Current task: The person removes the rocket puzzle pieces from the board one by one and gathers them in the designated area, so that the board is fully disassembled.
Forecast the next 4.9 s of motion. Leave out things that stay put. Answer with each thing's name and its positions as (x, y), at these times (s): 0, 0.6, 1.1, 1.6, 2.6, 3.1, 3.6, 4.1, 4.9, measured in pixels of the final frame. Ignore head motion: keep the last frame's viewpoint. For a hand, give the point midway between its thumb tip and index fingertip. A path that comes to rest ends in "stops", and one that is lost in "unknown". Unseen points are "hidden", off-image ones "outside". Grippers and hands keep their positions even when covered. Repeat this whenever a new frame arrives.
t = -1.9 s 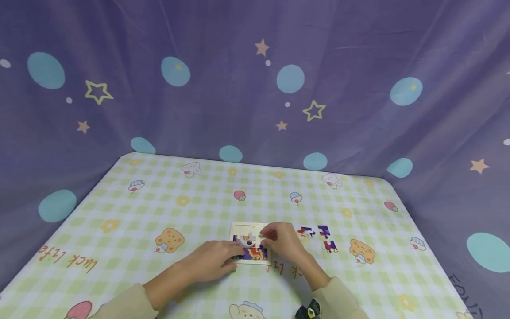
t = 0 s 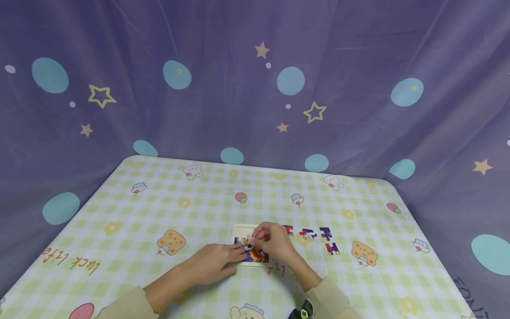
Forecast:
white puzzle piece with dark rocket window: (250, 243) (251, 242) (267, 242) (295, 245) (311, 249) stops
right hand: (246, 240) (248, 239) (265, 238) (292, 240) (306, 245) (295, 240) (264, 236) (242, 240) (238, 240)

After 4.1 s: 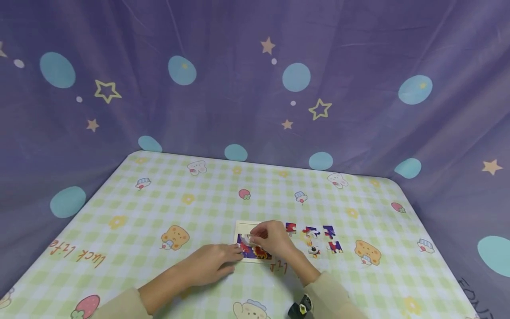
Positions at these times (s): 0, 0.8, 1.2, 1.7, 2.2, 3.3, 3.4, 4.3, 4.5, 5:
purple and pale gray edge puzzle piece: (243, 238) (242, 238) (242, 238) (243, 238) (250, 239) (286, 247) (288, 248) (291, 246) hidden hidden
left hand: (234, 263) (234, 263) (234, 263) (234, 263) (234, 263) (235, 263) (235, 263) (241, 254) (245, 258) (246, 265)
right hand: (245, 236) (241, 237) (239, 237) (239, 236) (247, 237) (283, 243) (285, 244) (285, 240) (277, 241) (261, 245)

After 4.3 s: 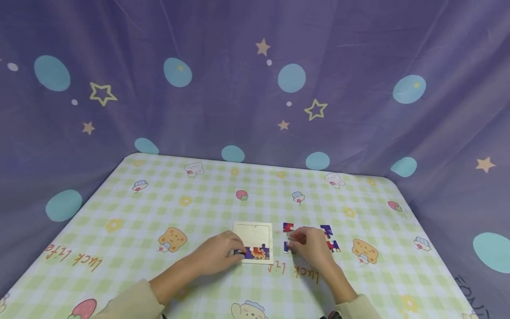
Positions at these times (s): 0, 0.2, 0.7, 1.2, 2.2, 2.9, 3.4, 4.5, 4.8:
purple and yellow corner puzzle piece: (264, 253) (264, 253) (264, 253) (264, 253) (263, 254) (259, 252) (268, 252) (326, 260) (335, 261)
left hand: (239, 255) (243, 259) (244, 266) stops
right hand: (283, 240) (275, 241) (259, 246) (257, 248) (256, 248) (253, 246) (262, 246) (322, 255) (331, 258)

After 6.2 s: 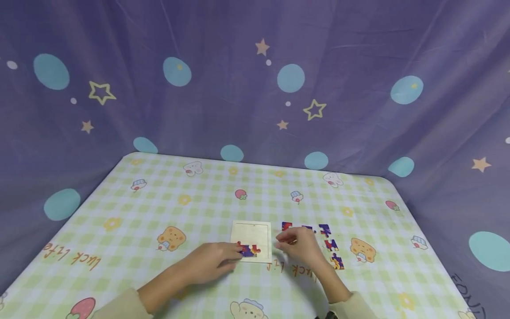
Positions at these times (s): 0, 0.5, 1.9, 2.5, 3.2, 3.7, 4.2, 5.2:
purple and red-orange edge puzzle piece: (250, 251) (250, 251) (249, 251) (250, 249) (250, 256) (269, 257) (296, 260) (315, 265)
right hand: (271, 242) (249, 247) (246, 247) (247, 247) (244, 251) (261, 250) (289, 253) (305, 251)

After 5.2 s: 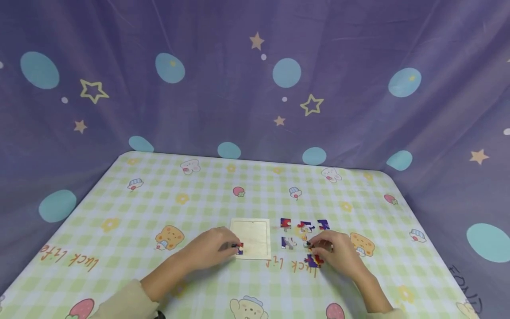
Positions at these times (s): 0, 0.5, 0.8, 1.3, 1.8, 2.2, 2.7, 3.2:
right hand: (304, 248) (282, 247) (263, 249) (241, 249) (235, 248) (234, 245) (234, 244) (241, 245)

